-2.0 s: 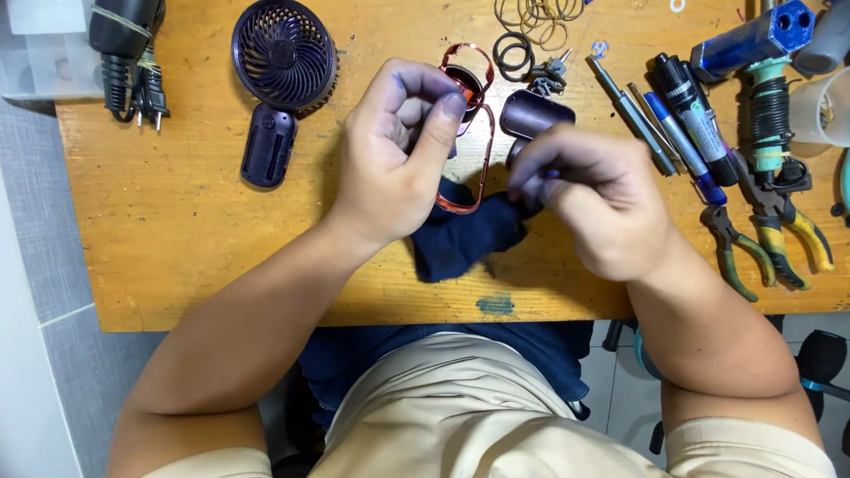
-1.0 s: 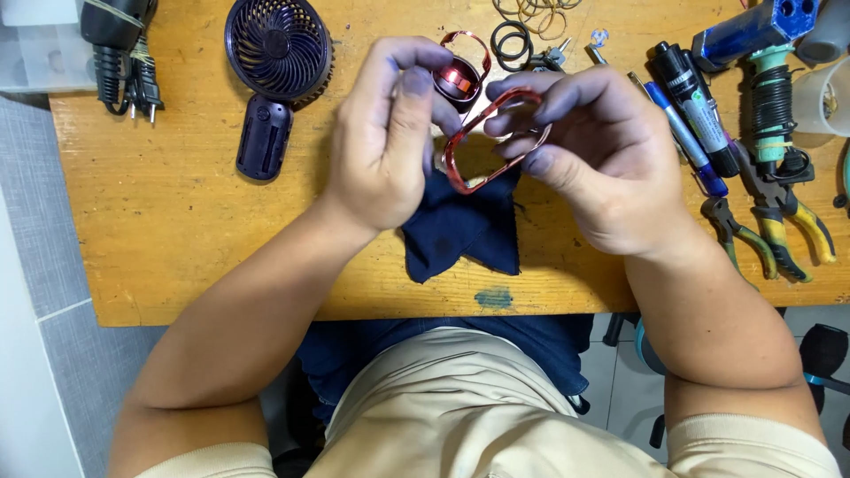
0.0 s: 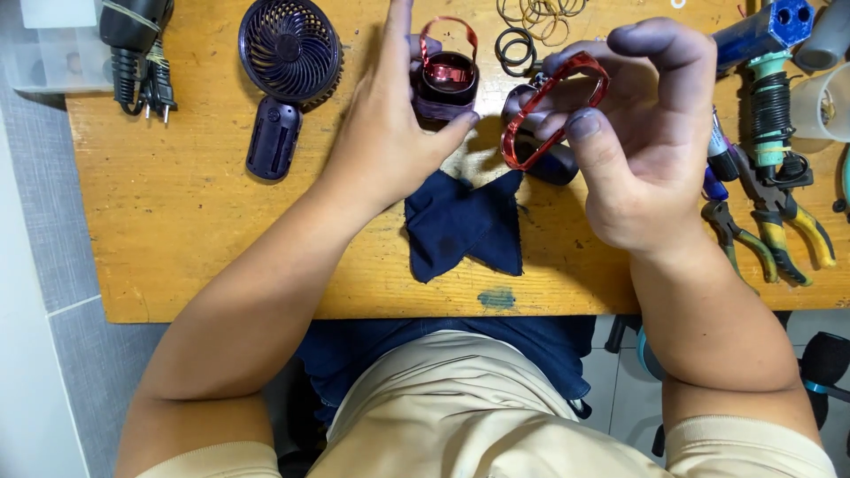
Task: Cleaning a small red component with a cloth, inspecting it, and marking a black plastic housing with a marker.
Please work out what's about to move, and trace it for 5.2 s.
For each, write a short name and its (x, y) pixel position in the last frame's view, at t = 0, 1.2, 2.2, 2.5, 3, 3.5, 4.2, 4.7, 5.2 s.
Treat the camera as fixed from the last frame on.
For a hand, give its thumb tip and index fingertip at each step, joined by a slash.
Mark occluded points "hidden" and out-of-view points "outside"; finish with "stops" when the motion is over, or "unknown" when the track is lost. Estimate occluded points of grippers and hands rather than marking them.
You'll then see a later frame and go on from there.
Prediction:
red oval frame: (554, 112) (575, 97) (566, 90) (561, 91) (555, 97) (523, 103) (519, 105) stops
red oval frame: (449, 53) (501, 58) (537, 90) (535, 90) (530, 92) (500, 98) (503, 100) (502, 101) (504, 107)
dark purple fan base: (445, 93) (497, 115) (503, 145) (503, 145) (509, 153) (496, 167) stops
left hand: (473, 119)/outside (499, 159)/(499, 64) (524, 188)/(499, 92) (528, 185)/(499, 95) (529, 199)/(510, 107) (489, 131)/(500, 126) (496, 130)/(502, 118) stops
right hand: (581, 116)/(623, 54) (585, 113)/(620, 43) (564, 116)/(629, 55) (561, 116)/(615, 59) (550, 117)/(605, 58) (510, 132)/(546, 62) (518, 129)/(554, 59) (521, 128)/(550, 61) (523, 124)/(551, 61)

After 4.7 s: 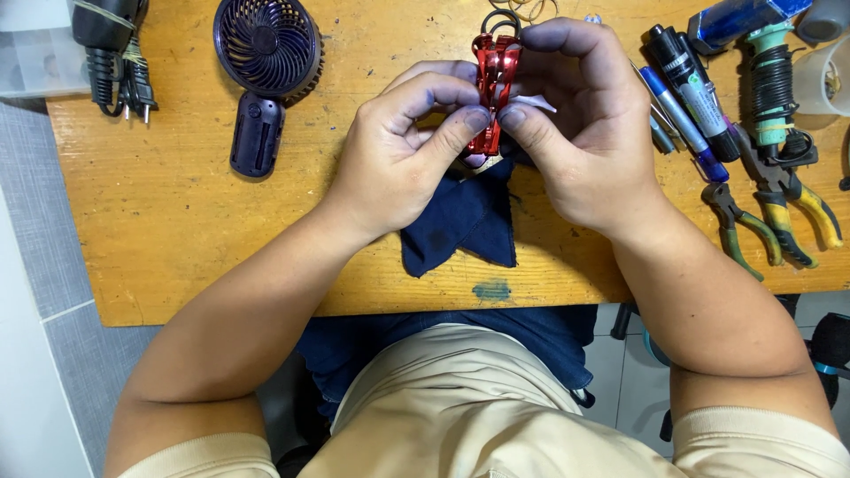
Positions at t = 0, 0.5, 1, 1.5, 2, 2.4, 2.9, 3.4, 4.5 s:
red oval frame: (501, 90) (496, 93) (502, 101) (507, 180) (526, 140) (518, 139) (517, 137) (528, 79) (477, 102)
red oval frame: (485, 86) (487, 93) (494, 101) (508, 187) (526, 148) (518, 144) (516, 140) (492, 86) (472, 106)
left hand: (481, 118)/(486, 104) (482, 121)/(486, 108) (490, 143)/(497, 121) (493, 183)/(514, 171) (496, 164)/(507, 129) (486, 150)/(501, 110) (492, 142)/(503, 108) (471, 120)/(479, 84) (486, 149)/(470, 37)
right hand: (505, 114)/(532, 41) (507, 110)/(533, 42) (515, 107)/(538, 54) (554, 142)/(523, 143) (596, 119)/(568, 119) (519, 152)/(524, 118) (508, 150)/(516, 116) (519, 110)/(518, 90) (511, 113)/(518, 98)

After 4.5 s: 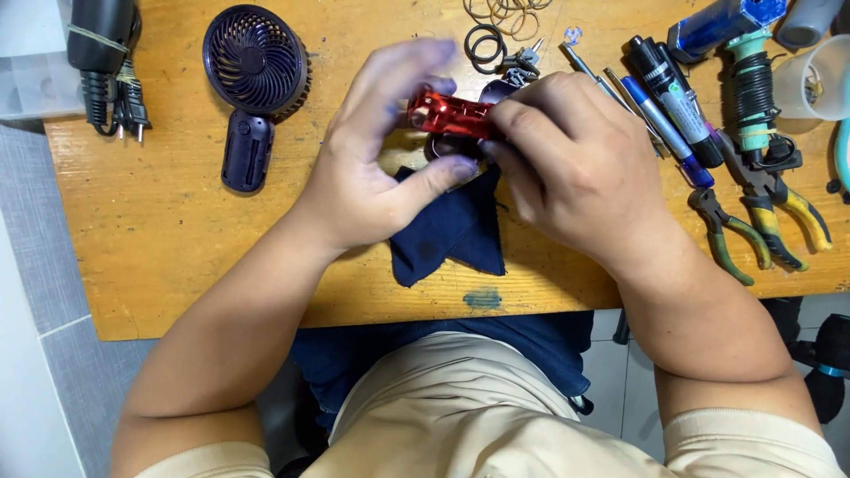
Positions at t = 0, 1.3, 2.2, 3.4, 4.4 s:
red oval frame: (458, 117) (485, 139) (481, 116) (440, 105) (458, 164)
red oval frame: (454, 121) (479, 162) (481, 122) (436, 109) (455, 166)
left hand: (468, 163)/(446, 57) (483, 195)/(474, 145) (469, 160)/(459, 105) (457, 134)/(448, 142) (434, 152)/(471, 157)
right hand: (492, 127)/(499, 113) (529, 141)/(500, 108) (526, 109)/(507, 54) (495, 115)/(478, 91) (488, 147)/(466, 103)

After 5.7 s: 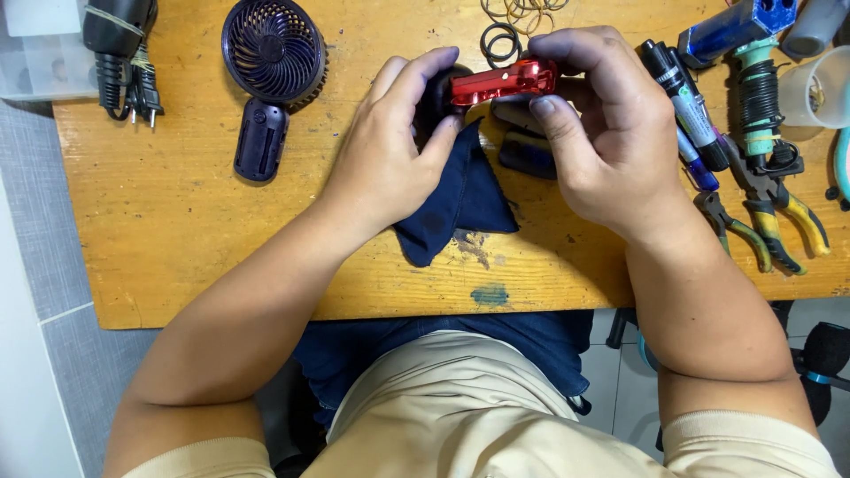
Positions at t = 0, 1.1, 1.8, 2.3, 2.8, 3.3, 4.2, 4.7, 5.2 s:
red oval frame: (502, 82) (504, 71) (498, 84) (491, 99) (418, 57) stops
red oval frame: (502, 89) (504, 74) (497, 88) (487, 102) (415, 61) stops
dark purple fan base: (441, 101) (436, 62) (446, 71) (457, 97) (424, 85) stops
dark plastic housing shell: (518, 114) (518, 114) (518, 114) (524, 109) (528, 105) (531, 94) (478, 158) (450, 156) (463, 116)
thick black and grey marker: (691, 109) (691, 109) (691, 109) (691, 109) (691, 109) (691, 109) (674, 66) (590, 21) (616, 19)
left hand: (451, 122)/(453, 50) (462, 107)/(425, 28) (473, 132)/(427, 26) (468, 124)/(453, 60) (428, 83)/(386, 20) (420, 109)/(371, 64) (489, 149)/(494, 154) (431, 99)/(504, 148) (445, 100)/(489, 94)
right hand: (548, 93)/(539, 44) (542, 90)/(550, 45) (529, 98)/(540, 72) (593, 73)/(561, 44) (557, 119)/(578, 98) (559, 106)/(562, 92) (672, 102)/(715, 62) (576, 57)/(567, 62) (592, 34)/(595, 34)

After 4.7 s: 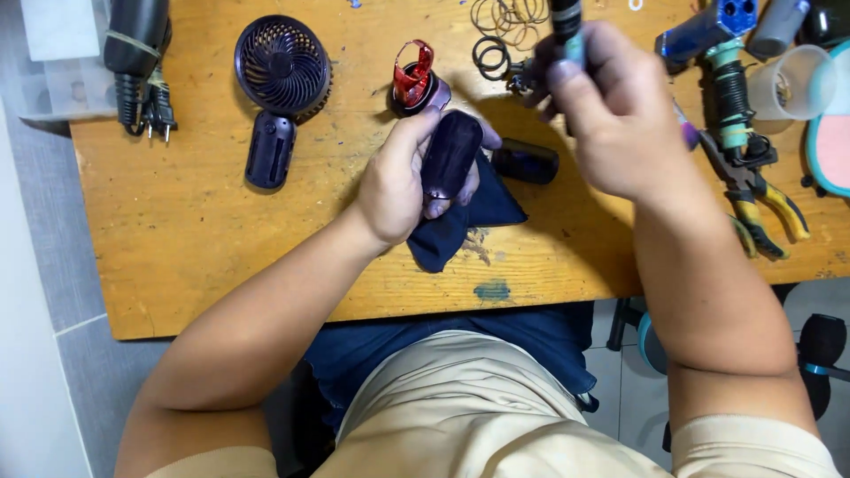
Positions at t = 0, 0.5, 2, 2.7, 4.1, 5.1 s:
dark plastic housing shell: (450, 155) (460, 128) (505, 143) stops
thick black and grey marker: (568, 33) (589, 28) (682, 129) (645, 115) (665, 143) (669, 144)
left hand: (429, 107)/(498, 150) (442, 109)/(481, 102) (489, 191)/(498, 86) (504, 219)/(500, 93) (492, 206)/(496, 89) (492, 209)/(497, 94)
right hand: (559, 66)/(551, 71) (572, 45)/(574, 45) (617, 146)/(633, 107) (584, 149)/(615, 102) (588, 150)/(593, 118) (584, 159)/(581, 137)

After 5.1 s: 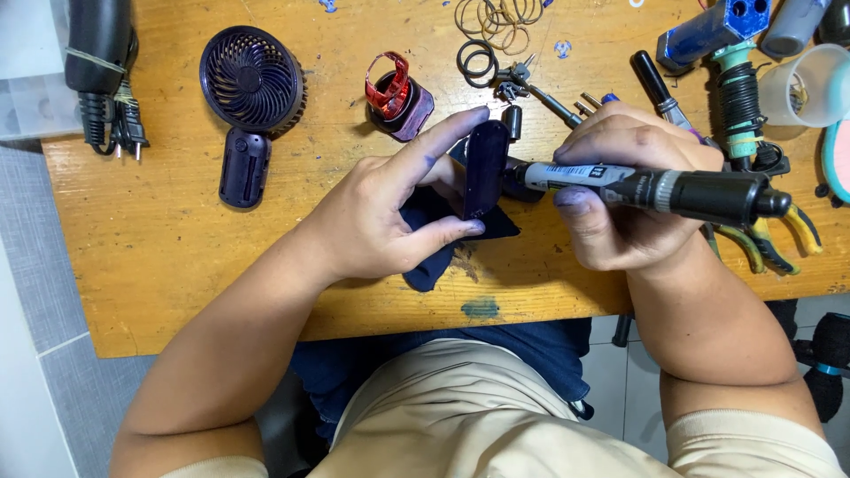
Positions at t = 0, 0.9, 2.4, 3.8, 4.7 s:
right hand: (564, 187)/(563, 160) (572, 183)/(579, 140) (571, 181)/(574, 133) (562, 188)/(564, 140) (563, 191)/(563, 153)

